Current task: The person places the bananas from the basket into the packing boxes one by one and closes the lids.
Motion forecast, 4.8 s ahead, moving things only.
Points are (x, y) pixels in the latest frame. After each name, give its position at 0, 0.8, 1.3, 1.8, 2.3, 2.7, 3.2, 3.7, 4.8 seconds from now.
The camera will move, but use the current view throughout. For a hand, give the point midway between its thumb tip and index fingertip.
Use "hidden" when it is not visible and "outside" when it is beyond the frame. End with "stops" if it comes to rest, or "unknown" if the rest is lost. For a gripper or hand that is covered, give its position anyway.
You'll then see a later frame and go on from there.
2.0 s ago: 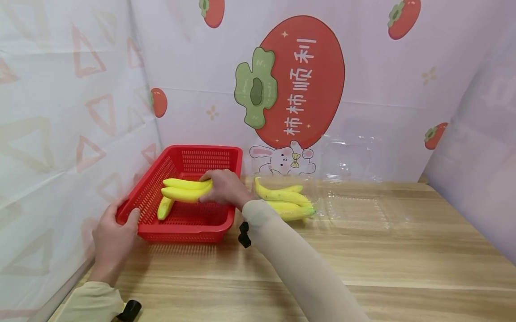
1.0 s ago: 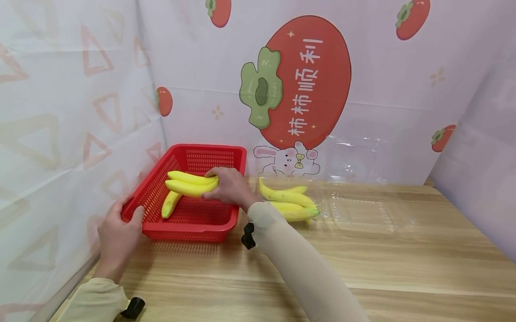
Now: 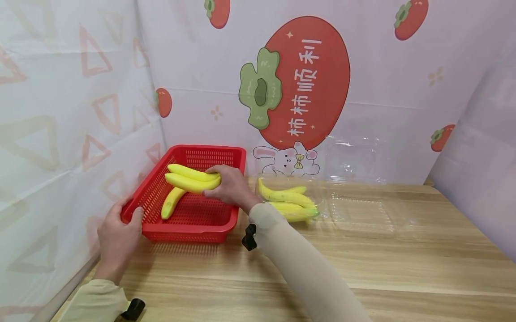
pair of yellow bananas: (193, 180) (197, 180) (205, 177) (214, 177) (227, 174) (235, 172) (241, 169) (250, 166) (289, 164)
right hand: (203, 183) (207, 184) (215, 183) (224, 183) (236, 182) (244, 179) (250, 176) (259, 173) (299, 171)

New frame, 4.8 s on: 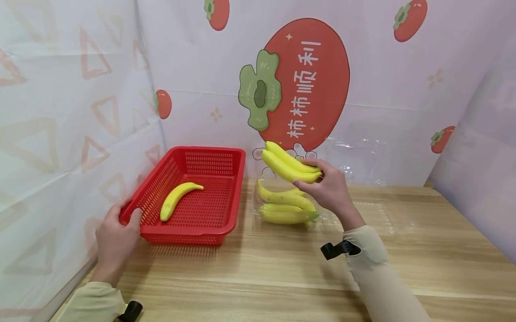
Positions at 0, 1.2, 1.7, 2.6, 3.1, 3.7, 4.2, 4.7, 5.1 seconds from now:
pair of yellow bananas: (289, 165) (344, 164) (353, 163) (379, 168) (388, 173) (381, 191) (375, 203) (365, 210) (360, 214)
right hand: (298, 173) (352, 173) (363, 172) (391, 177) (400, 183) (391, 199) (385, 209) (375, 216) (371, 219)

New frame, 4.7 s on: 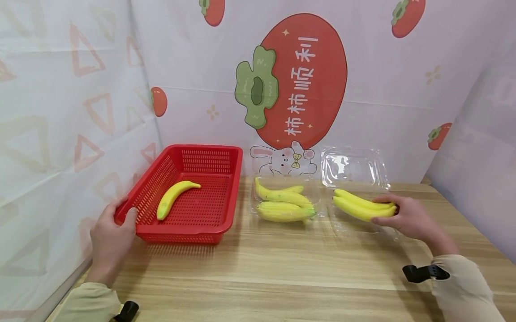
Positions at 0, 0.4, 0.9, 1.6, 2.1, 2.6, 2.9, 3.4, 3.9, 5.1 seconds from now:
right hand: (373, 213) (369, 216) (368, 218) (368, 218) (369, 218) (369, 217) (369, 213) (371, 203) (372, 198) (378, 187)

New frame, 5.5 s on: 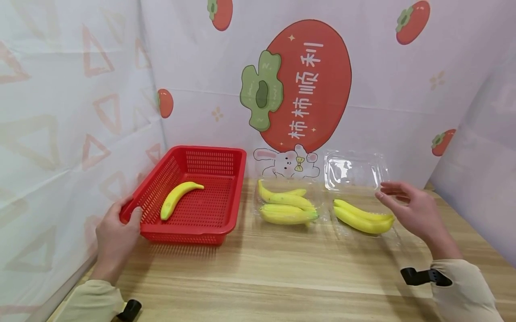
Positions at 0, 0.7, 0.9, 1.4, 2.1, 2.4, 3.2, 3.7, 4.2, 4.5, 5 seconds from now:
right hand: (381, 191) (376, 189) (374, 189) (367, 189) (336, 182) (317, 177) (269, 167) (250, 165) (235, 167) (226, 169) (215, 173)

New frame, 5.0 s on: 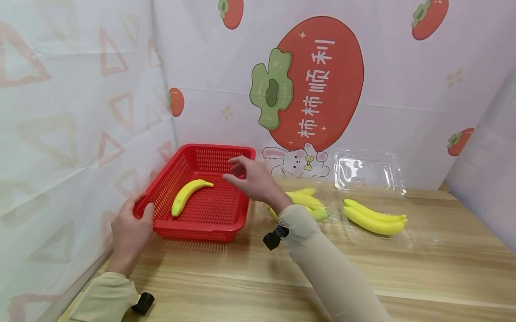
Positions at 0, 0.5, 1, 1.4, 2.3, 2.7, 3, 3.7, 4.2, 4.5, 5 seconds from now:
right hand: (225, 172) (217, 173) (209, 172) (204, 170) (193, 180) (183, 196) (179, 194) (177, 176) (181, 174) stops

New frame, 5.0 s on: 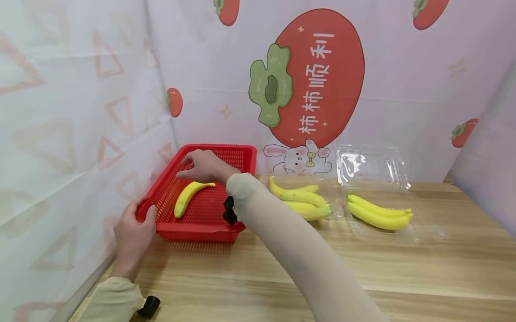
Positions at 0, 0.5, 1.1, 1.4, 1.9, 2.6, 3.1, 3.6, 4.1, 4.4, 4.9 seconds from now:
single yellow banana: (188, 193) (188, 193) (188, 193) (188, 193) (185, 194) (185, 194) (192, 196) (200, 199) (192, 197) (192, 189) (186, 179)
right hand: (179, 173) (183, 175) (187, 187) (188, 194) (190, 197) (186, 201) (190, 200) (202, 201) (194, 202) (193, 195) (187, 182)

